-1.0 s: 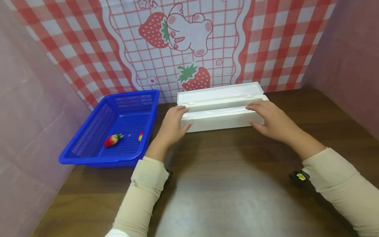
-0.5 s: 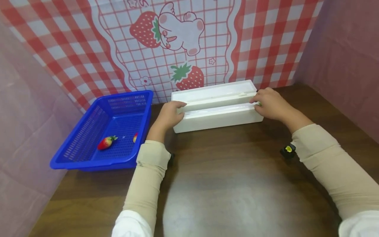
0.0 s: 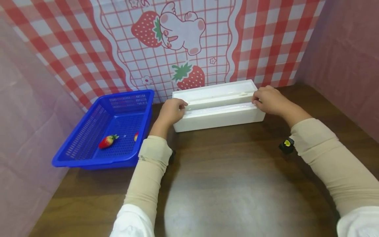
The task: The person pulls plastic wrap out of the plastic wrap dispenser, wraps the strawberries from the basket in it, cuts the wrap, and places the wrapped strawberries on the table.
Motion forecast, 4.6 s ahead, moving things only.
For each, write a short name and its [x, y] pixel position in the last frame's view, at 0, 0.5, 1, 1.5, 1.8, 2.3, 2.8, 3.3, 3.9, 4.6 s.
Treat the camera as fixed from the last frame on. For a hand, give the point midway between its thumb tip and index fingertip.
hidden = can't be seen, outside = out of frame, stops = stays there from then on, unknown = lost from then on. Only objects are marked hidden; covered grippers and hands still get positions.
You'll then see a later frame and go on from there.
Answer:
clear plastic wrap sheet: [220, 109] [217, 105] [217, 104] [217, 102] [217, 101] [217, 99] [216, 97] [216, 95] [217, 92] [217, 89]
left hand: [189, 107] [186, 105] [184, 104] [181, 100] [181, 97] [179, 94] [176, 91] [176, 87] [175, 80] [173, 75]
right hand: [256, 103] [254, 96] [255, 97] [256, 93] [257, 89] [258, 85] [260, 82] [261, 78] [264, 73] [265, 66]

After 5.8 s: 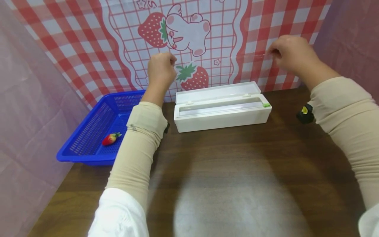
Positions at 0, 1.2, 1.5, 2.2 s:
clear plastic wrap sheet: [221, 83] [223, 75] [222, 72] [224, 67]
left hand: [175, 64] [173, 48] [172, 44] [170, 36]
right hand: [275, 54] [280, 36] [281, 33] [286, 24]

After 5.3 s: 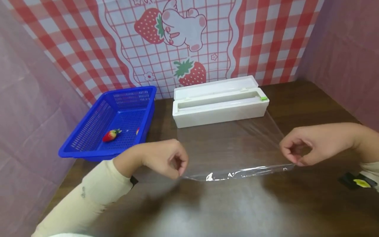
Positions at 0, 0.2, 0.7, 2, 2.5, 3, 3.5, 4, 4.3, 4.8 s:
clear plastic wrap sheet: [228, 145] [228, 149] [226, 150] [221, 151] stops
left hand: [181, 174] [186, 182] [190, 188] [166, 131] [147, 114] [144, 112] [148, 119] [147, 123] [146, 125] [144, 128]
right hand: [300, 163] [290, 170] [278, 176] [247, 156] [246, 159] [247, 159] [248, 156] [240, 150] [237, 150] [235, 150]

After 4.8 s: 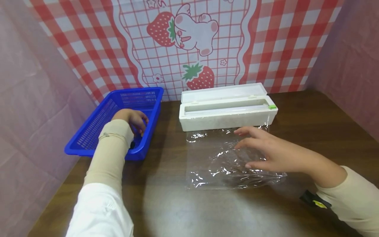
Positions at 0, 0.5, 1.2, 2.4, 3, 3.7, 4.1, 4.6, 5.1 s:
red strawberry with green leaves: [142, 131] [143, 127] [145, 107] [192, 128] [219, 152] [233, 161] stops
left hand: [151, 129] [152, 126] [152, 108] [196, 129] [223, 153] [237, 158] [238, 157] [210, 176] [192, 185]
right hand: [244, 158] [244, 159] [248, 159] [253, 162] [254, 163] [258, 166] [258, 167] [275, 178] [278, 176]

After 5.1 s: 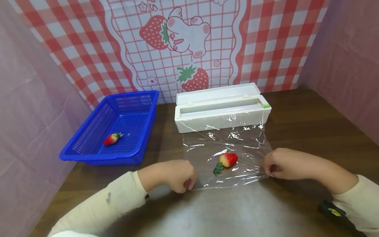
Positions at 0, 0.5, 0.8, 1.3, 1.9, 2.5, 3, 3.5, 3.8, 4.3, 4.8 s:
clear plastic wrap sheet: [226, 157] [226, 150] [227, 148] [226, 148] [225, 148] [227, 145] [227, 143] [227, 142] [225, 141] [225, 141] [225, 136]
red strawberry with green leaves: [229, 160] [229, 160] [229, 160] [229, 160] [229, 160] [229, 160] [228, 160] [227, 151] [226, 148] [225, 147] [225, 140]
left hand: [188, 186] [187, 165] [187, 151] [187, 155] [186, 159] [223, 163] [224, 159] [222, 146] [222, 140] [224, 148] [224, 141]
right hand: [272, 174] [271, 157] [265, 149] [262, 152] [268, 156] [242, 162] [237, 158] [234, 146] [234, 139] [234, 147] [233, 139]

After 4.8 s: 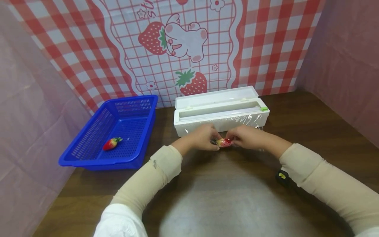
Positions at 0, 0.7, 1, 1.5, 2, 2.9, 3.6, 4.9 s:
clear plastic wrap sheet: [223, 139] [221, 136] [221, 135] [226, 135] [243, 135] stops
red strawberry with green leaves: [224, 143] [221, 136] [222, 135] [223, 135] [222, 136] hidden hidden hidden
left hand: [223, 144] [218, 134] [219, 132] [219, 133] [240, 118] [267, 109] [264, 111] [258, 112]
right hand: [232, 142] [229, 134] [230, 134] [245, 117] [266, 110] stops

